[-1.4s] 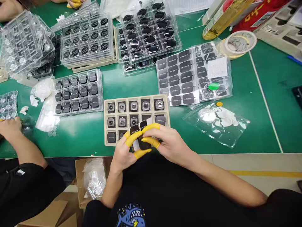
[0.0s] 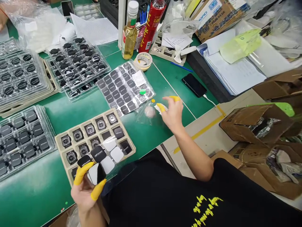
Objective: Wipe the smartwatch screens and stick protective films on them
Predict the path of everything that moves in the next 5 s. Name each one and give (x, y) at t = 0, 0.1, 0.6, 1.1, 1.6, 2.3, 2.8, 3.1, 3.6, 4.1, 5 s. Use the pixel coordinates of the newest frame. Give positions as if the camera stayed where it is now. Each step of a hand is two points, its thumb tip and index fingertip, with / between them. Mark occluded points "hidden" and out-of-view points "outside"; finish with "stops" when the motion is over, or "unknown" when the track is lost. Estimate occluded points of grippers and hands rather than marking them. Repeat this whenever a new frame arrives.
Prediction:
black square smartwatch: (97, 174) (96, 172) (107, 161) (106, 163) (102, 164) (98, 165) (99, 167) (94, 165) (98, 168) (93, 172) (95, 173)
small white wiping cloth: (160, 108) (161, 109) (134, 141) (94, 180) (87, 173) (82, 178) (79, 178) (93, 168) (79, 179) (95, 165) (82, 196)
strip of protective films: (104, 155) (103, 153) (111, 147) (107, 148) (101, 147) (96, 149) (93, 151) (94, 151) (93, 152) (94, 154) (96, 155)
left hand: (105, 176)/(89, 166) (105, 174)/(89, 164) (114, 167)/(103, 153) (113, 172)/(104, 156) (112, 172)/(101, 155) (106, 174)/(96, 155) (108, 179)/(96, 156) (103, 176)/(91, 157) (106, 178)/(93, 158) (103, 181)/(88, 164) (103, 186)/(92, 165)
right hand: (157, 106)/(159, 101) (162, 107)/(162, 104) (138, 135)/(135, 135) (111, 172)/(100, 176) (102, 170)/(94, 173) (102, 165)/(93, 175) (97, 165)/(88, 169) (105, 160)/(102, 164) (95, 170)/(88, 171) (112, 156)/(99, 166) (101, 183)/(92, 187)

